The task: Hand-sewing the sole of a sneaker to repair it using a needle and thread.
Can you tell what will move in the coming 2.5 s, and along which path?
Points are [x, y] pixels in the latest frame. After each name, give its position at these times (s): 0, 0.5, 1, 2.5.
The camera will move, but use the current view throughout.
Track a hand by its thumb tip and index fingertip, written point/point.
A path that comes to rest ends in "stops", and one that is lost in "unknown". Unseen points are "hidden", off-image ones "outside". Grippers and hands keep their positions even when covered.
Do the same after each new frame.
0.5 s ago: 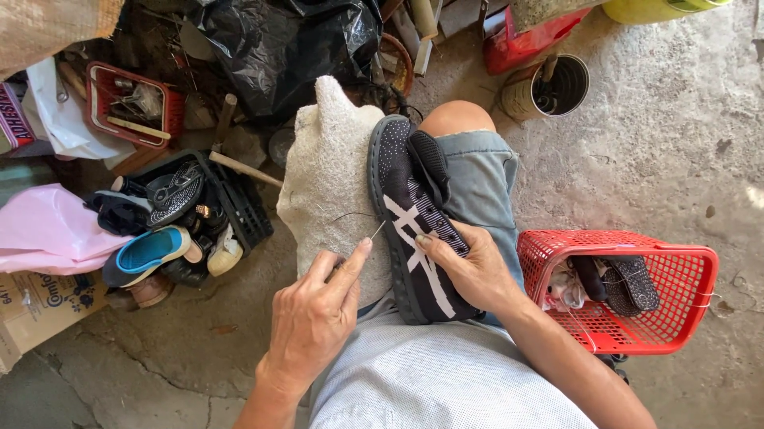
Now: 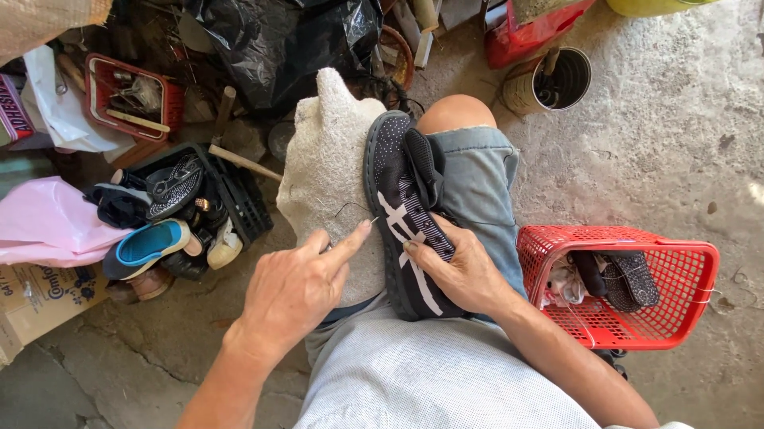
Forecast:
sewing awl needle: [371, 223] [373, 218] [353, 233] [374, 219]
left hand: [341, 263]/[366, 224] [342, 241]/[372, 220] [357, 244]/[383, 218] [357, 229]/[364, 234]
right hand: [407, 243]/[413, 252] [415, 241]/[400, 236] [416, 238]/[399, 233] [428, 241]/[434, 242]

